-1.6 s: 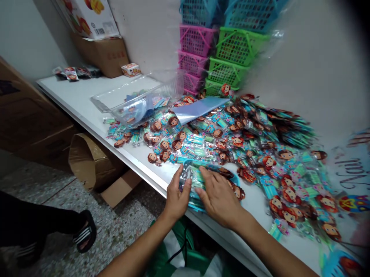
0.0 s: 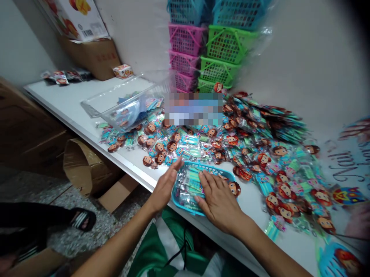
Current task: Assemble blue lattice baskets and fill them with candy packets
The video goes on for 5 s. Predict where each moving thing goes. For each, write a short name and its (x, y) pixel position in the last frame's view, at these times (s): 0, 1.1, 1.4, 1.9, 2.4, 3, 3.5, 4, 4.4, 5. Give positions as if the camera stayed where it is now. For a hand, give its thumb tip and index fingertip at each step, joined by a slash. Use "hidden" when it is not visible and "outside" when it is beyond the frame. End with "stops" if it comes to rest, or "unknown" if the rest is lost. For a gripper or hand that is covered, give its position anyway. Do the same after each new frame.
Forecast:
blue lattice basket of candy packets: (199, 189) (204, 188) (206, 189) (205, 189) (207, 190) (206, 190) stops
left hand: (178, 174)/(182, 159) (210, 201)/(213, 175) (209, 196)/(208, 175) (209, 197)/(218, 181) (212, 202)/(220, 185) (211, 208)/(219, 183) (213, 211)/(216, 179) (213, 211)/(214, 175) (215, 210)/(213, 175) (213, 210)/(215, 180)
right hand: (197, 196)/(199, 174) (201, 198)/(202, 173) (218, 200)/(215, 175) (223, 193)/(215, 173) (228, 209)/(223, 190) (224, 205)/(221, 187) (237, 204)/(237, 192) (234, 202)/(229, 189) (231, 201)/(219, 191) (230, 196)/(224, 191)

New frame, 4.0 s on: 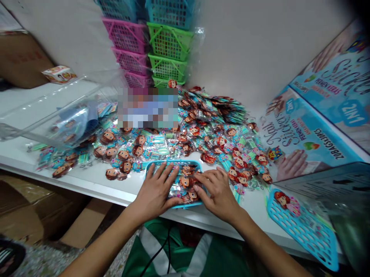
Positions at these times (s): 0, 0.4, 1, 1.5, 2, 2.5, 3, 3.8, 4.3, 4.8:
blue perforated basket lid: (303, 227) (303, 227) (303, 227) (303, 227) (303, 227) (303, 220) (312, 202) (232, 185) (179, 180) (173, 183)
left hand: (183, 202)/(179, 168) (184, 200)/(178, 168) (183, 201)/(181, 172) (182, 200)/(181, 174) (181, 199)/(181, 175) (178, 196)/(181, 173) (178, 195)/(182, 173) (182, 199)/(184, 177) (179, 199)/(184, 187) (173, 201)/(180, 194)
right hand: (198, 187)/(194, 177) (196, 187)/(185, 182) (197, 182)/(192, 180) (209, 166)/(202, 158) (201, 185)/(196, 170) (295, 240)/(294, 226) (339, 218)/(331, 208) (231, 151)/(227, 160) (180, 152)/(186, 161) (173, 158)/(173, 160)

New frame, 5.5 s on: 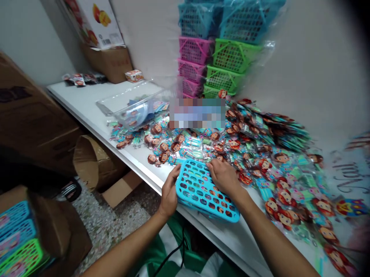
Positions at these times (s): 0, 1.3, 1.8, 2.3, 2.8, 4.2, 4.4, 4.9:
blue lattice basket of candy packets: (201, 197) (199, 196) (200, 194) (202, 195) (205, 199) (205, 198) (205, 195) (209, 198)
blue perforated basket lid: (206, 191) (196, 185) (202, 181) (205, 180) (211, 192) (219, 204) stops
left hand: (178, 180)/(182, 169) (178, 180)/(181, 172) (186, 161)/(190, 165) (188, 160)/(191, 158) (192, 194)/(199, 174) (197, 213)/(199, 189) (194, 194)/(198, 188) (205, 197)/(204, 187)
right hand: (207, 165)/(211, 169) (203, 166)/(201, 166) (201, 164)/(203, 169) (202, 164)/(203, 167) (202, 165)/(206, 171) (202, 168)/(200, 161) (202, 167)/(198, 163) (201, 165)/(199, 168)

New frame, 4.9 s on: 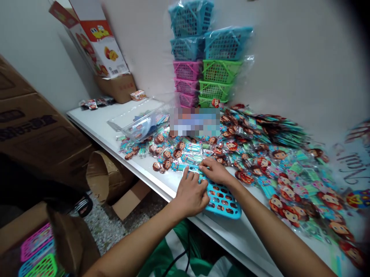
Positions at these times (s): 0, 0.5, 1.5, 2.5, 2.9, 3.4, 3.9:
left hand: (206, 195)/(205, 186) (216, 202)/(217, 184) (218, 208)/(219, 185) (219, 205)/(224, 184) (219, 205)/(224, 186) unknown
right hand: (200, 167)/(200, 170) (193, 162)/(195, 167) (190, 158)/(193, 162) (231, 170)/(233, 179) (245, 192)/(234, 186) (239, 212)/(237, 193) (240, 208)/(241, 192)

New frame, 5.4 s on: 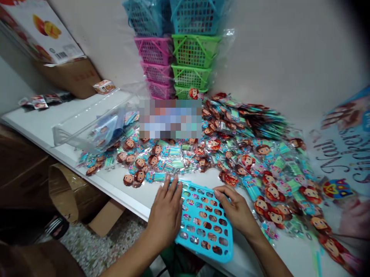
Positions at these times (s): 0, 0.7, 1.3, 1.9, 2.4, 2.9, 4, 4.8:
blue lattice basket of candy packets: (198, 222) (195, 224) (192, 225) (192, 227) (215, 226) (214, 228) (215, 229) (224, 229)
blue perforated basket lid: (200, 219) (196, 220) (193, 220) (193, 221) (217, 219) (216, 221) (216, 220) (226, 222)
left hand: (181, 202)/(185, 183) (183, 183)/(184, 183) (183, 179)/(182, 184) (183, 180)/(181, 186) (193, 180)/(196, 186) (202, 263)/(201, 216) (203, 234)/(204, 215) unknown
right hand: (217, 192)/(213, 193) (216, 190)/(212, 195) (204, 186)/(201, 187) (197, 188)/(196, 178) (196, 197)/(199, 181) (201, 203)/(199, 182) (218, 247)/(215, 223) (265, 258)/(259, 259)

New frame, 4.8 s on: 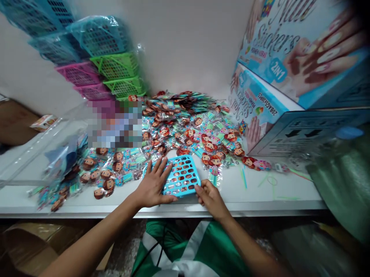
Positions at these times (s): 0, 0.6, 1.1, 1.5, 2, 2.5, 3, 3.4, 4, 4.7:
blue lattice basket of candy packets: (173, 182) (175, 179) (175, 179) (174, 180) (171, 182) (169, 183) (170, 183) (173, 184) (174, 183) (165, 182)
blue perforated basket lid: (173, 178) (175, 175) (174, 176) (174, 176) (171, 179) (169, 180) (170, 180) (173, 179) (173, 178) (165, 178)
right hand: (198, 184)/(200, 189) (199, 157)/(196, 162) (188, 154)/(188, 158) (183, 152)/(183, 157) (165, 158)/(172, 164) (164, 160)/(166, 164) (164, 158)/(168, 161) (176, 150)/(176, 152) (179, 157)/(182, 148) (161, 178)/(156, 161)

